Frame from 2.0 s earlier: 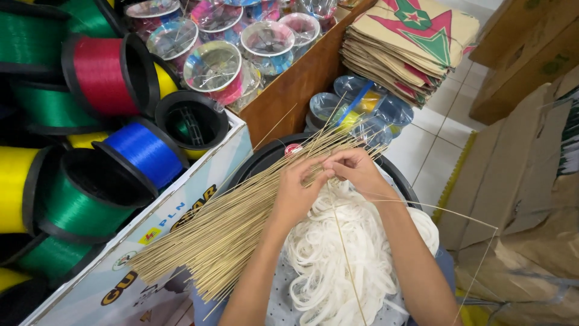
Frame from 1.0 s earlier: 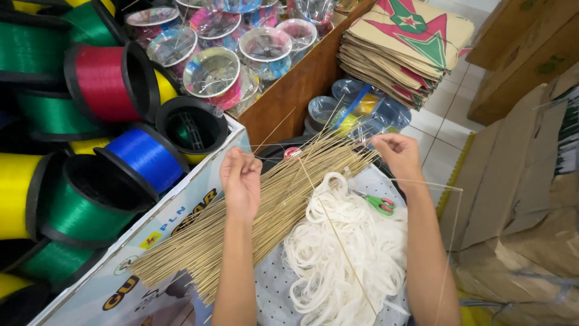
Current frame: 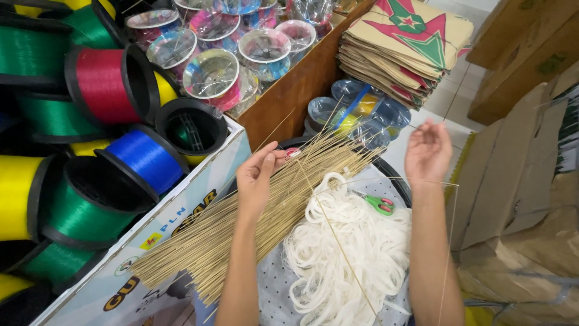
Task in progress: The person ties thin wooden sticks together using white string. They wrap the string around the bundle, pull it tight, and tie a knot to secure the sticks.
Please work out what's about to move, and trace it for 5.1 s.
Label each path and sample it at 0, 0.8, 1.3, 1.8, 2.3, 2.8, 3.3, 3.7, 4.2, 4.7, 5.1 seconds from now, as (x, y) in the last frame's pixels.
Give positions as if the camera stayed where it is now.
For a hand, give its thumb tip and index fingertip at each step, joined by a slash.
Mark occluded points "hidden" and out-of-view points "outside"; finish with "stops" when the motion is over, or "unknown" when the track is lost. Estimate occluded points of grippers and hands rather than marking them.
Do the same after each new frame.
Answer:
crossed thin wooden stick kite frame: (318, 197) (333, 213) (331, 213) (333, 214) (334, 213) stops
thin white string: (335, 145) (314, 167) (311, 164) (314, 164) (314, 164) (317, 167) (325, 169) (326, 166) (322, 169) stops
left hand: (271, 155)/(275, 140) (300, 163)/(311, 160) (302, 169)/(308, 157) (312, 174)/(320, 162) (311, 166)/(308, 153) (323, 176)/(310, 152) (328, 174)/(317, 154) (323, 174)/(313, 153) (328, 176)/(315, 152) (325, 176)/(308, 148) (326, 175)/(311, 150)
right hand: (440, 124)/(436, 130) (318, 167)/(319, 165) (315, 164)/(314, 162) (316, 164)/(315, 162) (321, 164)/(321, 163) (316, 169)/(316, 168) (319, 166)/(318, 166) (330, 159)/(326, 156) (318, 169)/(315, 164) stops

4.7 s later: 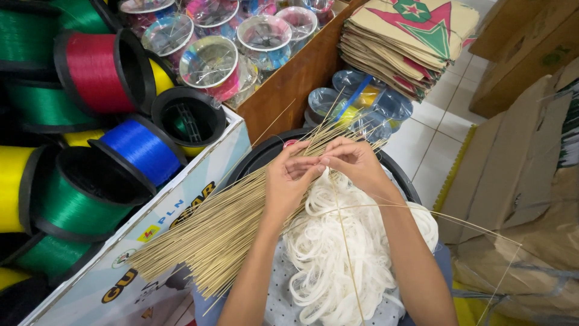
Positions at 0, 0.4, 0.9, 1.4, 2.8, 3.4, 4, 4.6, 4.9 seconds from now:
thin white string: (322, 162) (322, 162) (318, 167) (319, 166) (307, 165) (310, 160) (323, 158) (327, 166) (329, 167)
left hand: (326, 169)/(309, 140) (327, 168)/(312, 142) (321, 168)/(324, 157) (316, 160)/(319, 161) (309, 153)/(310, 158) (307, 152)/(309, 156) (319, 159)/(323, 144) (320, 165)/(325, 164) (326, 167)/(328, 166)
right hand: (320, 161)/(318, 156) (319, 163)/(317, 159) (314, 171)/(313, 170) (318, 172)/(315, 164) (313, 171)/(315, 146) (312, 160)/(310, 154) (323, 153)/(324, 155) (332, 171)/(330, 170) (331, 176)/(334, 178)

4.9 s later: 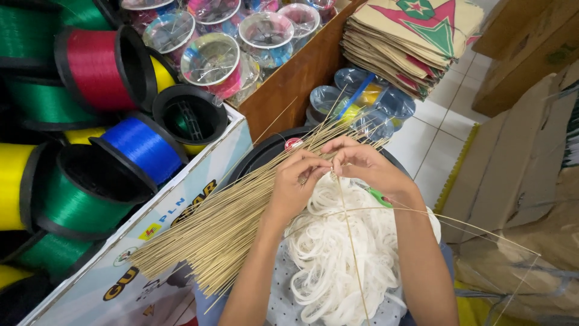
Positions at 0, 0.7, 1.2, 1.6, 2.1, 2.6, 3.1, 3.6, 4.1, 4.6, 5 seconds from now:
thin white string: (332, 166) (332, 167) (327, 160) (326, 163) (323, 161) stops
left hand: (329, 166)/(331, 165) (331, 167)/(333, 164) (325, 162)/(326, 163) (327, 164)/(326, 165) (323, 160)/(323, 161) (318, 160)/(319, 160) (318, 162)/(319, 162) (323, 158)/(321, 157) stops
right hand: (334, 175)/(337, 177) (333, 169)/(333, 172) (328, 162)/(323, 157) (329, 162)/(324, 162) (324, 164)/(324, 152) (327, 157)/(319, 158) (325, 159)/(324, 160) (327, 157)/(327, 163) (323, 155)/(321, 158) (320, 157)/(318, 160) (321, 160)/(316, 161)

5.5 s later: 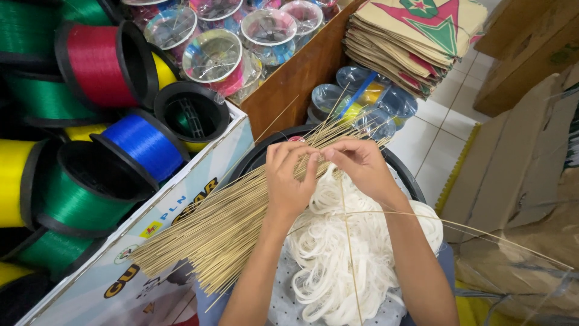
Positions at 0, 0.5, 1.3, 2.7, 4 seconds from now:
thin white string: (320, 154) (317, 158) (325, 160) (323, 160) (310, 147)
left hand: (315, 152)/(317, 154) (316, 154)/(319, 158) (322, 156)/(322, 158) (321, 156)/(322, 160) (298, 147)/(311, 144)
right hand: (323, 154)/(316, 156) (319, 164)/(321, 139) (325, 163)/(326, 160) (326, 163)/(325, 161) (333, 149)/(319, 138)

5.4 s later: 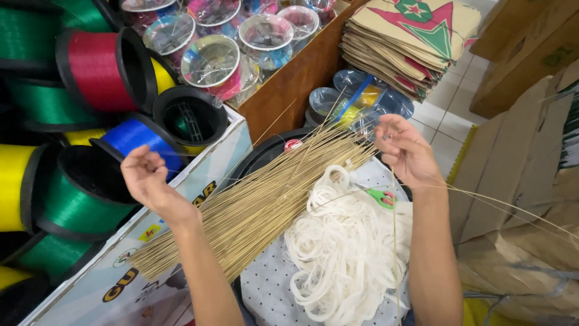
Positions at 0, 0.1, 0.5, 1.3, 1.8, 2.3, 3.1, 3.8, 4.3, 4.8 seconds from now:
crossed thin wooden stick kite frame: (394, 187) (397, 188) (401, 190) (419, 184) (429, 183) (425, 183) (425, 180) stops
thin white string: (267, 134) (270, 129) (351, 133) (367, 155) (373, 157) stops
left hand: (160, 167)/(145, 150) (179, 170)/(149, 145) (237, 151)/(198, 129) (327, 161)/(339, 158) (332, 199)/(328, 180) (331, 193)/(320, 165) (325, 187)/(321, 182) (321, 192)/(319, 188) (320, 186)/(324, 165) (307, 183)/(317, 178)
right hand: (389, 143)/(381, 116) (394, 143)/(387, 117) (397, 142)/(394, 116) (437, 127)/(423, 106) (459, 129)/(448, 104) (461, 130)/(445, 103) (459, 128)/(447, 106) stops

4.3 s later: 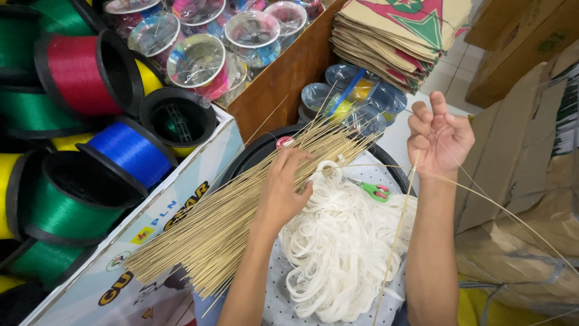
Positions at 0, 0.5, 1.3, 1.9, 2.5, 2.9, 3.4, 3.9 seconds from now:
crossed thin wooden stick kite frame: (414, 169) (414, 170) (413, 170) (397, 176) (396, 177) (399, 178) (398, 178) (394, 180)
thin white string: (362, 150) (362, 151) (360, 152) (351, 145) (345, 141) (337, 137) (336, 137) (332, 136)
left hand: (310, 182)/(313, 161) (297, 180)/(307, 174) (315, 173)/(313, 172) (309, 166)/(307, 152) (305, 164)/(303, 147) (278, 149)/(283, 145) (272, 142)/(276, 163) (306, 165)/(265, 153)
right hand: (444, 119)/(436, 95) (445, 118)/(437, 97) (448, 119)/(436, 95) (424, 120)/(405, 104) (423, 122)/(402, 108) (426, 121)/(405, 107) (426, 121)/(403, 108) (416, 123)/(393, 113)

